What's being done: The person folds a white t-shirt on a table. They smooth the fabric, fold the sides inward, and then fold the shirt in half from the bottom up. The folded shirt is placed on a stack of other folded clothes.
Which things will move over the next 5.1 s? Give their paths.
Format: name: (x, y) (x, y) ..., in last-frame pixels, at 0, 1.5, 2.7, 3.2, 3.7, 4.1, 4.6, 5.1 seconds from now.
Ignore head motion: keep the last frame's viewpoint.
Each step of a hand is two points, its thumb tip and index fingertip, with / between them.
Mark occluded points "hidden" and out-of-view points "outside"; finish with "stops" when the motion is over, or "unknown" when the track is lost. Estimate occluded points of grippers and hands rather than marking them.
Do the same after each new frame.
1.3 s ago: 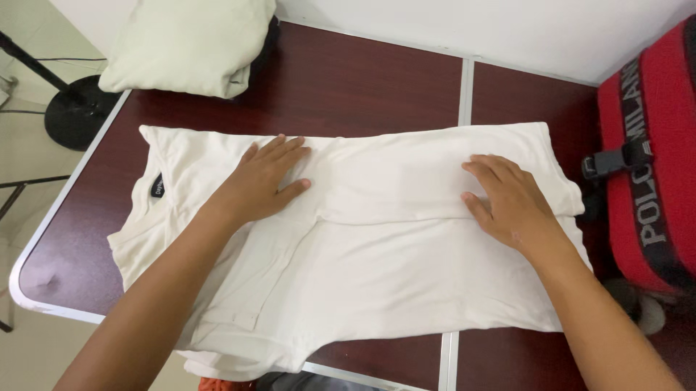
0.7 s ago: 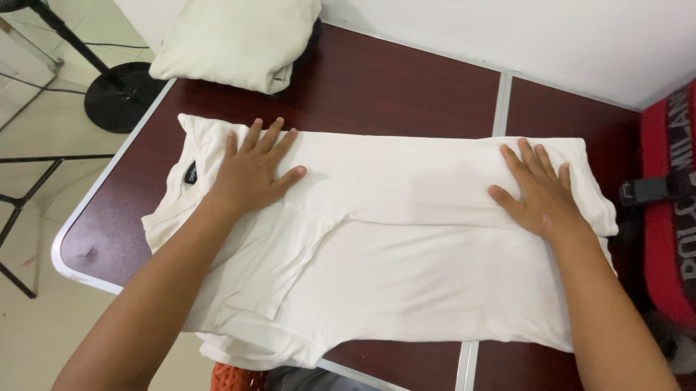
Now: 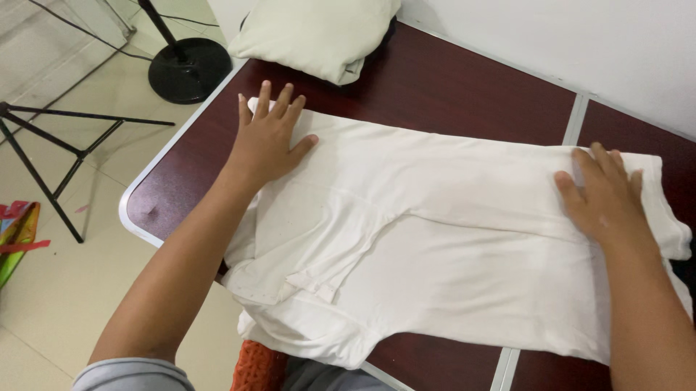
left hand: (315, 139)/(300, 97) (419, 173)/(406, 127) (449, 152)/(438, 117) (578, 187)/(576, 146) (577, 201)/(570, 156) (502, 191)/(498, 146) (366, 177)/(357, 134) (315, 148)/(301, 108)
right hand: (559, 176)/(576, 150) (545, 160)/(569, 133) (600, 169)/(630, 139) (607, 174)/(607, 138) (596, 169)/(619, 136) (590, 162)/(628, 140) (526, 178)/(541, 141) (541, 152)/(549, 121)

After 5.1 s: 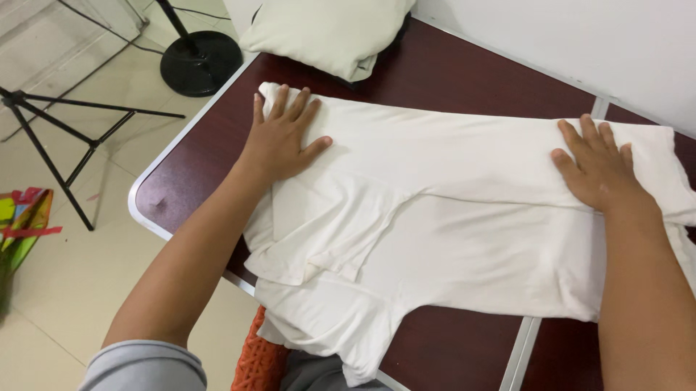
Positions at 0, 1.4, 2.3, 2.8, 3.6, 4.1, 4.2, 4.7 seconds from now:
white t-shirt: (446, 212) (438, 218) (438, 211) (433, 201) stops
left hand: (329, 138)/(316, 97) (280, 284)/(285, 280) (267, 320)/(269, 300) (339, 130)/(341, 107) (343, 130)/(339, 92) (345, 136)/(342, 100) stops
right hand: (555, 153)/(565, 122) (384, 275)/(380, 275) (382, 304)/(382, 291) (318, 258)/(311, 190) (352, 165)/(342, 150) (379, 152)/(395, 112) (397, 146)/(414, 108) (489, 139)/(503, 107)

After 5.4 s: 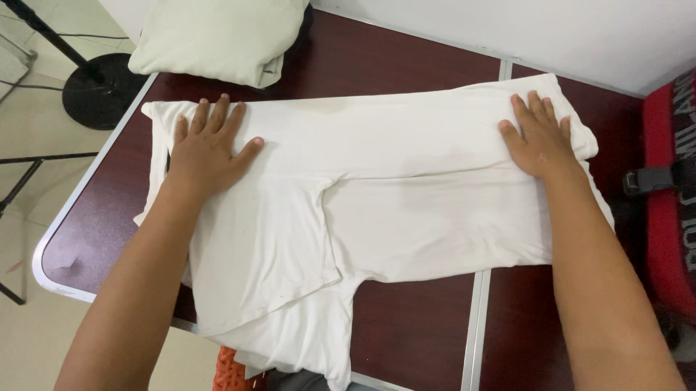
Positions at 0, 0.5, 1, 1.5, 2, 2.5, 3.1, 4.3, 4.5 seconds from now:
white t-shirt: (364, 192) (364, 192) (364, 192) (364, 192) (364, 192) (364, 192) (364, 192) (364, 192) (364, 213)
left hand: (259, 140)/(240, 101) (378, 140)/(348, 97) (309, 147)/(299, 111) (295, 140)/(260, 99) (295, 138)/(280, 100) (247, 143)/(234, 108) (211, 146)/(198, 107) (261, 347)/(262, 354) (279, 377)/(281, 382)
right hand: (506, 123)/(519, 96) (372, 136)/(379, 93) (436, 128)/(446, 92) (440, 117)/(459, 85) (436, 125)/(440, 91) (508, 132)/(521, 103) (522, 128)/(537, 98) outside/(331, 389) outside/(328, 389)

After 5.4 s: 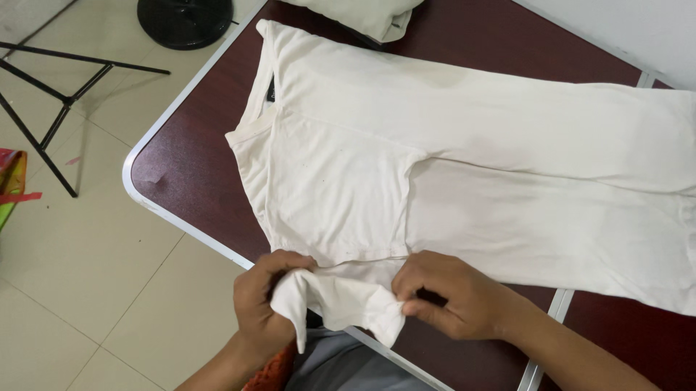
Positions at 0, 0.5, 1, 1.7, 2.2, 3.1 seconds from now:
white t-shirt: (451, 176) (446, 161) (465, 145) (479, 154) stops
left hand: (305, 276)/(304, 262) (269, 193)/(279, 182) (261, 61)/(228, 40) (361, 155)/(336, 99) (334, 178)/(317, 125) (528, 322)/(550, 302)
right hand: (404, 308)/(410, 302) (452, 183)/(457, 189) (389, 127)/(409, 78) (561, 175)/(580, 135) (559, 251)/(586, 203) (643, 388)/(655, 354)

